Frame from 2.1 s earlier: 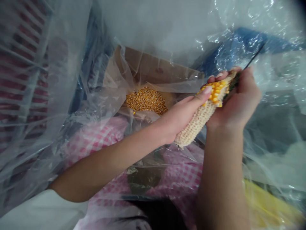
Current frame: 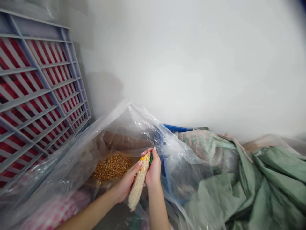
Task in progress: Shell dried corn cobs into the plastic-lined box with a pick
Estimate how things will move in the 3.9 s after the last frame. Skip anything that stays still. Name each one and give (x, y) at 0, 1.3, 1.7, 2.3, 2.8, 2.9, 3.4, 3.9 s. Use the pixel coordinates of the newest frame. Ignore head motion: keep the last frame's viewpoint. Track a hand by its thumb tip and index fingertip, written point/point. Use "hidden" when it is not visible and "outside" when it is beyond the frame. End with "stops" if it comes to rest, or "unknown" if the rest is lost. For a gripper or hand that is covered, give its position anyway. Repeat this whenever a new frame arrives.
mostly shelled pale corn cob: (140, 179) (132, 177) (128, 170) (132, 173) (131, 181) (130, 181) (136, 173) (139, 171)
green-handled metal pick: (152, 155) (150, 140) (150, 139) (151, 139) (154, 142) (154, 143) (158, 146) (157, 148)
right hand: (153, 148)/(149, 151) (149, 145)/(140, 151) (150, 149)/(143, 152) (150, 145)/(144, 147) (152, 149)/(145, 152) (152, 150)/(145, 153) (159, 146)/(154, 150) (159, 146)/(155, 149)

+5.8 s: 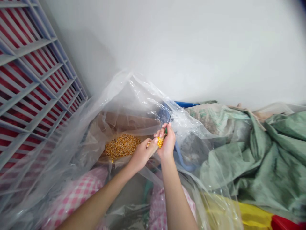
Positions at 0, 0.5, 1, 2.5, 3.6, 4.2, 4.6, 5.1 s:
mostly shelled pale corn cob: (153, 146) (154, 146) (154, 146) (151, 150) (151, 153) (149, 155) (150, 151) (148, 151)
green-handled metal pick: (167, 127) (167, 129) (167, 129) (165, 133) stops
left hand: (155, 140)/(157, 146) (155, 139)/(158, 143) (155, 139)/(156, 146) (150, 132)/(160, 136) (155, 135)/(158, 134) (154, 136)/(157, 135) (155, 136)/(155, 134) (154, 135)/(154, 137)

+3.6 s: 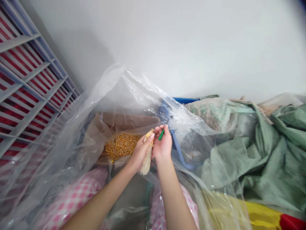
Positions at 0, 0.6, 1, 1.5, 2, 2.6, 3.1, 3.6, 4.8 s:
mostly shelled pale corn cob: (148, 153) (146, 155) (147, 152) (145, 152) (142, 152) (141, 152) (132, 145) (125, 151) (135, 133)
green-handled metal pick: (163, 131) (162, 132) (163, 132) (161, 133) (161, 133) (157, 133) (141, 135) hidden hidden
left hand: (152, 135)/(155, 133) (151, 135)/(154, 133) (152, 135)/(152, 133) (151, 134)/(151, 136) (148, 133)/(148, 139) (149, 136)/(146, 127) (124, 121)/(138, 127) (125, 125)/(137, 129) unknown
right hand: (165, 125)/(161, 128) (165, 126)/(161, 128) (166, 126)/(162, 128) (164, 126)/(161, 128) (164, 126)/(160, 128) (160, 122)/(154, 127) (135, 135)/(136, 136) unknown

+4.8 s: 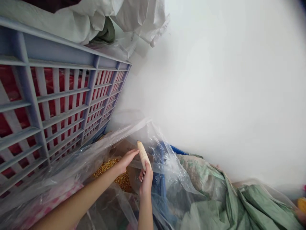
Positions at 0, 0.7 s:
mostly shelled pale corn cob: (144, 158) (170, 156)
right hand: (146, 162)/(143, 164) (173, 166)/(163, 163)

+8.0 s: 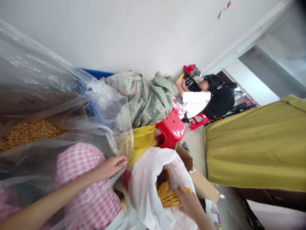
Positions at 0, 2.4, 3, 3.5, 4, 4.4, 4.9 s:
green-handled metal pick: hidden (106, 136) (62, 125) (65, 133) (50, 144) (45, 133) hidden
full yellow corn cob: (173, 198) (86, 140) (40, 143) (31, 152) (19, 151) (20, 149) (33, 150)
left hand: (128, 162)/(128, 165) (71, 98)/(87, 103) (25, 107)/(50, 105) (12, 111)/(39, 108) outside/(25, 108) outside/(35, 108) (32, 112)/(53, 112)
right hand: (179, 201)/(174, 190) (94, 140)/(91, 138) (48, 122)/(51, 122) (47, 128)/(53, 138) (49, 122)/(30, 127) (17, 135)/(45, 120) (37, 133)/(47, 143)

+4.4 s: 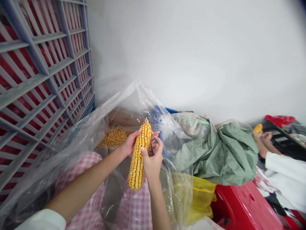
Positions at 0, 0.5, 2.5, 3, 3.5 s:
full yellow corn cob: (140, 155) (141, 158) (140, 159) (141, 149) (128, 129)
left hand: (142, 131)/(153, 133) (148, 133)/(155, 135) (144, 131)/(153, 137) (132, 116)/(134, 120) (129, 114)/(131, 114)
right hand: (144, 147)/(152, 141) (148, 148)/(147, 157) (197, 216)/(198, 207) (144, 144)/(136, 144) (125, 128)/(126, 123)

